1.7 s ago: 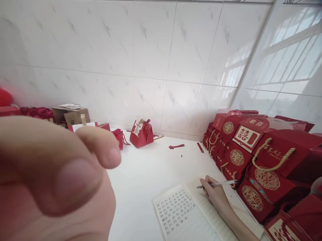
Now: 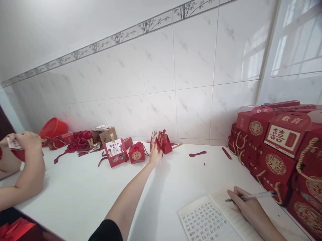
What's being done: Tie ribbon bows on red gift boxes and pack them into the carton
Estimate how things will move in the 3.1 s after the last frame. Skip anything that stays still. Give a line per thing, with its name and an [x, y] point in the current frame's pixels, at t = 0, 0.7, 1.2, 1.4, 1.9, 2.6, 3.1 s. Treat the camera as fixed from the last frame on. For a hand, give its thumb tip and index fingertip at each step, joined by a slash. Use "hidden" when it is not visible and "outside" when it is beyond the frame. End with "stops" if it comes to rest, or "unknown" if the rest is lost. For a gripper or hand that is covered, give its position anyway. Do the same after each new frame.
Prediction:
clear ballpoint pen: [251, 196] [230, 198] [209, 183] [211, 182] [212, 184] stops
red window gift box with cartoon couple and gold loop: [156, 143] [191, 189] [191, 191] stops
left hand: [161, 150]/[159, 143] [184, 177]/[180, 170] [185, 162]/[178, 161] [185, 165]/[181, 166] [184, 171]/[191, 161] [185, 170]/[191, 161] [186, 168]/[190, 161]
right hand: [227, 191]/[240, 202] [206, 170]/[205, 165] [190, 166]/[194, 171] [190, 167]/[195, 172] [194, 171]/[196, 172] stops

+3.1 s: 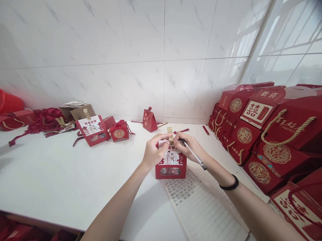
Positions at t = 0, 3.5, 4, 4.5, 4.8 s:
clear ballpoint pen: [193, 153] hidden [185, 160] [225, 171] [222, 172]
red window gift box with cartoon couple and gold loop: [171, 162] outside outside outside outside
left hand: [168, 142]/[173, 136] outside outside unknown

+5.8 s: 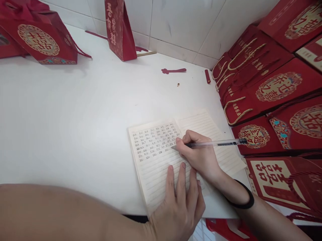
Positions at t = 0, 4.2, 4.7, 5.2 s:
clear ballpoint pen: [210, 143] [109, 0] hidden hidden
red tapered gift box with calligraphy and red loop: [120, 30] [106, 31] [198, 101] [228, 126]
right hand: [178, 140]/[189, 150] outside unknown

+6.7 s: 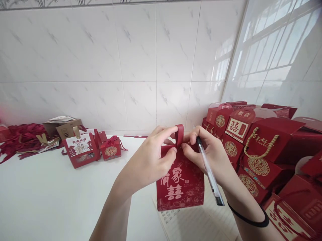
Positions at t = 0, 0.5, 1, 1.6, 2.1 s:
clear ballpoint pen: [209, 170] [218, 168] stops
red tapered gift box with calligraphy and red loop: [180, 178] [184, 177] [187, 186] [187, 190] [183, 183]
left hand: [173, 147]/[182, 130] [175, 153]/[188, 133] [179, 150]/[188, 130] [177, 149]/[190, 136] [175, 149]/[186, 130]
right hand: [183, 145]/[194, 145] [188, 147]/[199, 146] [190, 148]/[199, 146] stops

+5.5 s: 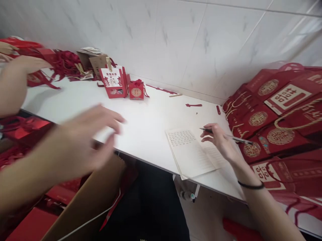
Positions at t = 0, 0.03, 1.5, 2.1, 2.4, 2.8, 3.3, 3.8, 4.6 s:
clear ballpoint pen: [226, 136] [224, 134] [212, 138] [213, 138] [213, 137] [223, 133] [226, 133] [225, 132] [227, 134]
small red gift box with ribbon bow and gold emblem: [136, 90] [136, 90] [136, 90] [136, 90] [136, 90] [136, 90] [136, 90] [135, 89] [155, 130]
left hand: [133, 146]/[138, 147] [133, 146]/[138, 147] [206, 172]/[208, 156] [206, 172]/[208, 156] [206, 172]/[208, 156] [207, 176]/[207, 159] [163, 103]/[164, 95] [141, 88]/[126, 80] [144, 132]/[153, 109]
right hand: [213, 124]/[206, 128] [211, 124]/[205, 129] [196, 136]/[203, 142] [196, 137]/[202, 142] [197, 137]/[202, 142] [208, 127]/[215, 136] [208, 127]/[213, 135] [209, 127]/[212, 135] [211, 124]/[206, 129]

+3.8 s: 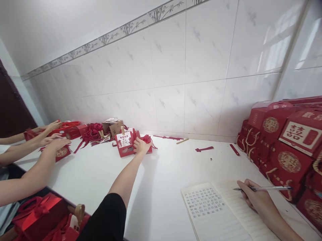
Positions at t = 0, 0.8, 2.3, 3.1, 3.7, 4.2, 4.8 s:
clear ballpoint pen: [263, 189] [266, 195] outside outside outside outside outside
small red gift box with ribbon bow and gold emblem: [146, 144] [170, 194] [183, 225] [196, 237] outside outside outside
left hand: [151, 143]/[138, 138] [157, 201]/[163, 167] [182, 204]/[178, 211] [193, 215]/[189, 222] [200, 219]/[196, 223] [208, 237]/[206, 238] outside
right hand: [235, 181]/[247, 193] [235, 180]/[233, 186] [202, 212]/[202, 208] outside outside outside [250, 240]/outside

